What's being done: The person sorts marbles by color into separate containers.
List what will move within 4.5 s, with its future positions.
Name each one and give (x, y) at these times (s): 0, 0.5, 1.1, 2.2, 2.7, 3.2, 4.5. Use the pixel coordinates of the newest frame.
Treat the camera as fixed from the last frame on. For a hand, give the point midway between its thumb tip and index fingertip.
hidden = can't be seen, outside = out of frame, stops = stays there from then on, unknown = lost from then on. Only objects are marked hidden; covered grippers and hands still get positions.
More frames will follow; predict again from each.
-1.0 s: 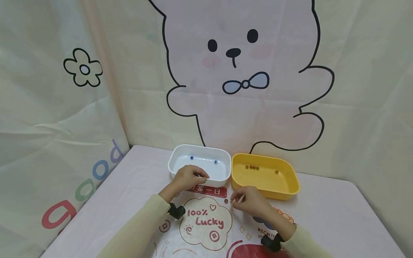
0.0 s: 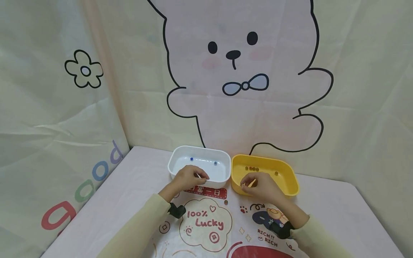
brown glass marble: (243, 185) (247, 177) (247, 175) (246, 179) (246, 180) (246, 179) (244, 168)
right hand: (245, 188) (249, 180) (250, 177) (249, 180) (249, 181) (249, 179) (246, 188)

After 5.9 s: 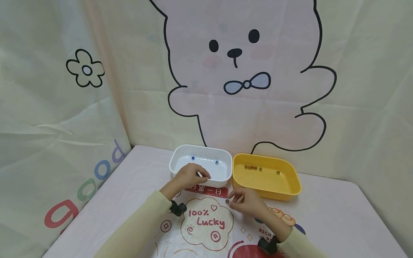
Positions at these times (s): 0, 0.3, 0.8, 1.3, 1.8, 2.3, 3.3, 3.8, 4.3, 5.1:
brown glass marble: (227, 201) (227, 201) (227, 201) (228, 202) (228, 202) (228, 202) (238, 192) (247, 181) (252, 174) (255, 177)
right hand: (232, 204) (231, 204) (230, 204) (229, 205) (230, 206) (230, 206) (241, 195) (249, 184) (255, 176) (258, 179)

